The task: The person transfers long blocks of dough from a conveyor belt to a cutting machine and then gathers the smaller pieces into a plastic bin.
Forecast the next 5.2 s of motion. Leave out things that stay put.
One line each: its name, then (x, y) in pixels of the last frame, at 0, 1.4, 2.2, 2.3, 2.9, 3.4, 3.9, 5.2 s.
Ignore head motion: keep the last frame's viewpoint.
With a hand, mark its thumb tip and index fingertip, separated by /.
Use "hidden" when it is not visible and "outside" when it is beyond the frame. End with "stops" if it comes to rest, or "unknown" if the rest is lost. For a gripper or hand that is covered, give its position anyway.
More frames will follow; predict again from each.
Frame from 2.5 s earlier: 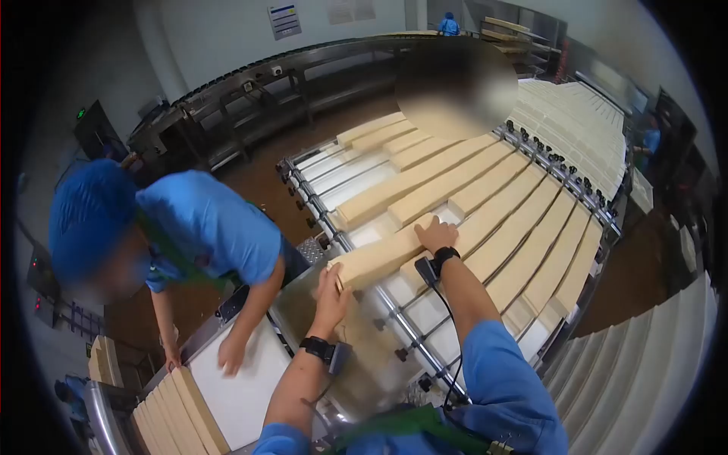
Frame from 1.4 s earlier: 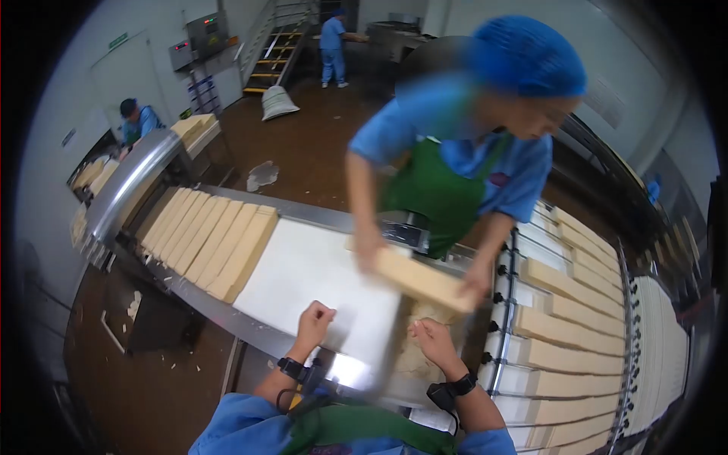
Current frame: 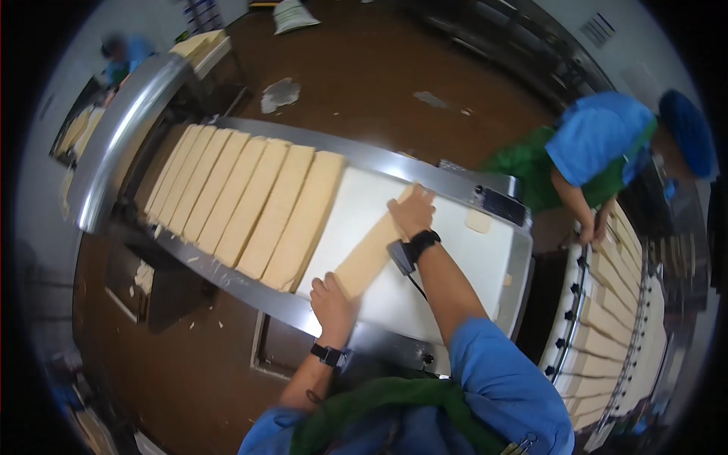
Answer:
long dough block: (374, 249) (542, 432) (541, 426) (543, 427) (567, 426) stops
long dough block: hidden hidden hidden hidden (398, 285) (338, 240) (319, 227) (574, 400)
small dough scrap: hidden (538, 446) (556, 433) (565, 407) hidden hidden hidden hidden
left hand: (355, 294)/(326, 273) (536, 451)/(535, 446) (554, 426)/(560, 427) (562, 404)/(569, 402) (481, 341)/(482, 336) (314, 288)/(277, 283) (324, 280)/(288, 264) (540, 403)/(562, 383)
right hand: (392, 202)/(419, 187) (572, 424)/(568, 424) (577, 419)/(580, 423) (577, 413)/(581, 415) (549, 363)/(548, 361) (432, 305)/(431, 292) (335, 186)/(348, 163) (580, 391)/(579, 401)

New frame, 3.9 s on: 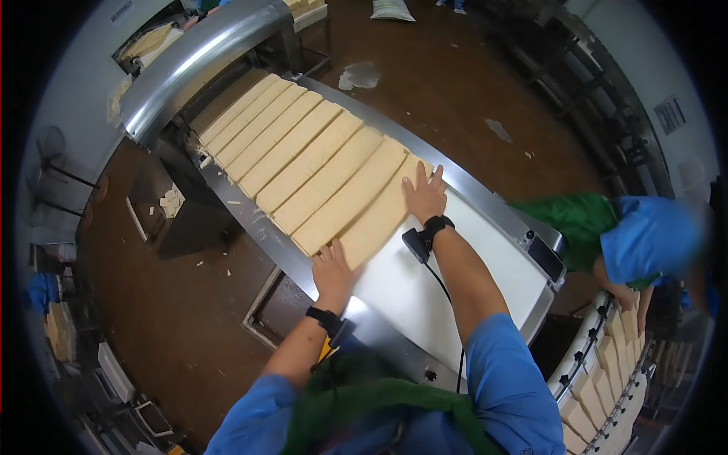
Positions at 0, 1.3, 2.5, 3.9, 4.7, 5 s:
long dough block: (380, 214) outside outside outside outside outside
small dough scrap: hidden hidden hidden outside outside (528, 390)
left hand: (361, 266)/(332, 239) (513, 451)/(540, 439) outside outside outside (513, 392)/(527, 380)
right hand: (404, 181)/(422, 164) (547, 454)/outside outside outside outside (535, 437)/(549, 428)

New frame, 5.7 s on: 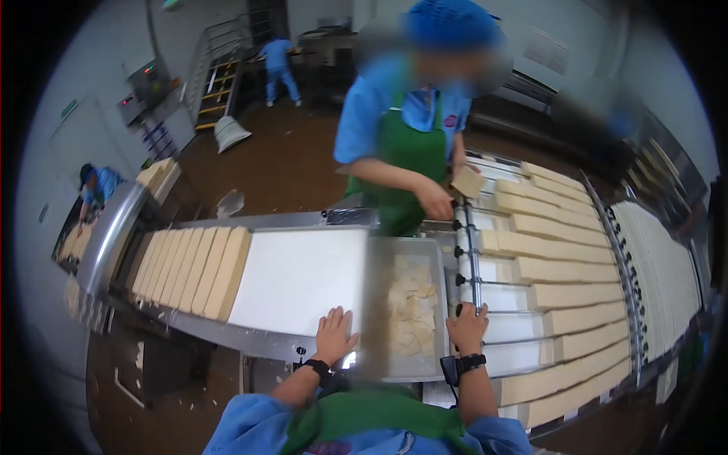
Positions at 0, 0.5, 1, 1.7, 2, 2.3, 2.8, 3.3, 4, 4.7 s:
long dough block: (229, 273) (229, 273) (229, 273) (221, 267) (223, 270) (229, 270) (319, 275) (481, 350) (527, 355) (525, 355)
left hand: (356, 335)/(348, 312) (354, 334)/(346, 313) (299, 326)/(292, 313) (235, 311)/(213, 303) (237, 311)/(217, 303) (239, 312)/(221, 302) (300, 319)/(291, 294) (431, 365)/(447, 336) (469, 369)/(485, 349) (476, 354)/(495, 338)
right hand: (449, 321)/(464, 304) (448, 321)/(462, 305) (441, 315)/(458, 305) (267, 265)/(278, 246) (234, 243)/(243, 228) (250, 246)/(265, 230) (355, 263)/(383, 260) (526, 347)/(532, 359) (551, 345)/(553, 352) (533, 344)/(554, 346)

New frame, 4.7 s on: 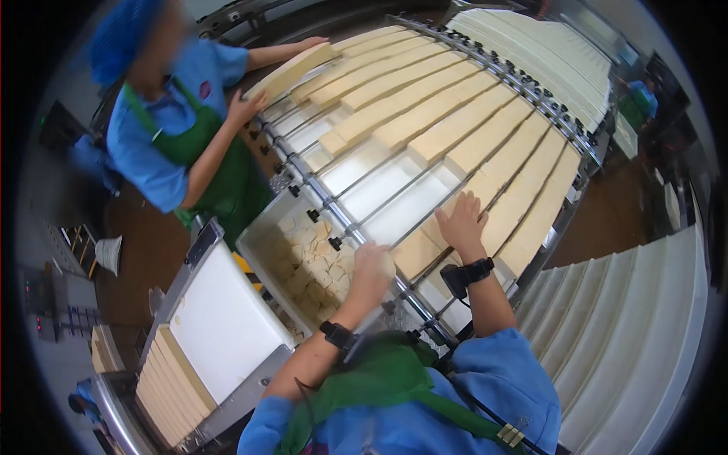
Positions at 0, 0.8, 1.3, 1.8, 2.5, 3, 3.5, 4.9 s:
long dough block: (430, 239) (379, 277) hidden hidden hidden hidden hidden hidden
long dough block: (188, 369) (172, 379) (163, 381) (166, 386) (226, 313) (366, 236) (447, 220) (416, 206)
left hand: (380, 274)/(384, 247) (219, 385)/(208, 388) (212, 391)/(200, 401) (210, 391)/(198, 400) (246, 348)/(221, 335) (336, 285)/(317, 249) (357, 247)/(351, 218) outside
right hand: (440, 210)/(467, 194) (261, 305)/(255, 289) (190, 345)/(180, 326) (166, 346)/(162, 326) (259, 259)/(284, 235) (420, 187)/(440, 185) (370, 238)/(364, 212) (318, 252)/(329, 246)

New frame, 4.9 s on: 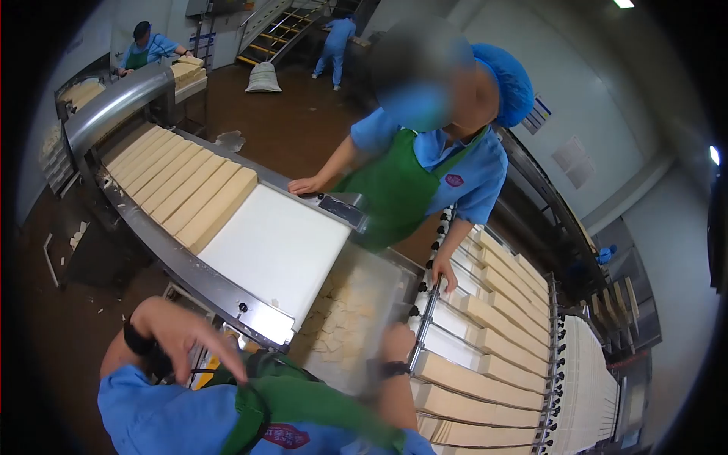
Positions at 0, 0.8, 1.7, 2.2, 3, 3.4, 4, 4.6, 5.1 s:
long dough block: hidden hidden (212, 208) (219, 204) (216, 214) (292, 246) (419, 325) (455, 348) (463, 352)
left hand: (190, 387)/(240, 381) (186, 312)/(193, 310) (169, 259)/(171, 262) (200, 242)/(181, 224) (204, 246)/(189, 227) (245, 274)/(243, 245) (385, 316)/(398, 285) (428, 334)/(439, 321) (337, 299)/(343, 297)
right hand: (389, 325)/(394, 331) (389, 323)/(393, 326) (390, 321)/(395, 326) (311, 268)/(314, 261) (237, 181)/(252, 176) (309, 230)/(338, 231) (464, 331)/(473, 350) (461, 345)/(478, 349) (451, 345)/(469, 350)

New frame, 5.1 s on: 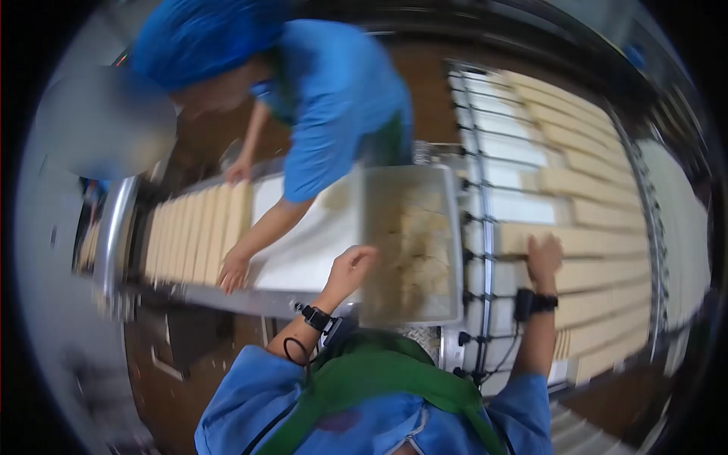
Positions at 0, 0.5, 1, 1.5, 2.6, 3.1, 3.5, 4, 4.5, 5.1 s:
long dough block: hidden (215, 239) (223, 231) (218, 233) (418, 223) (504, 203) (518, 202) (557, 207) (552, 205) (524, 213)
left hand: (367, 258)/(373, 251) (240, 274)/(236, 271) (232, 273)/(212, 268) (231, 273)/(212, 266) (366, 252)/(356, 213) (453, 209)/(455, 172) (473, 203)/(475, 168) (491, 202)/(494, 177) (396, 248)/(392, 219) (291, 280)/(297, 278)
right hand: (528, 239)/(552, 235) (394, 245)/(403, 256) (265, 228)/(265, 224) (217, 200)/(226, 184) (479, 199)/(513, 209) (550, 200)/(556, 211) (557, 201)/(561, 208) (505, 193)/(514, 176) (485, 203)/(506, 185) (453, 236)/(466, 201)

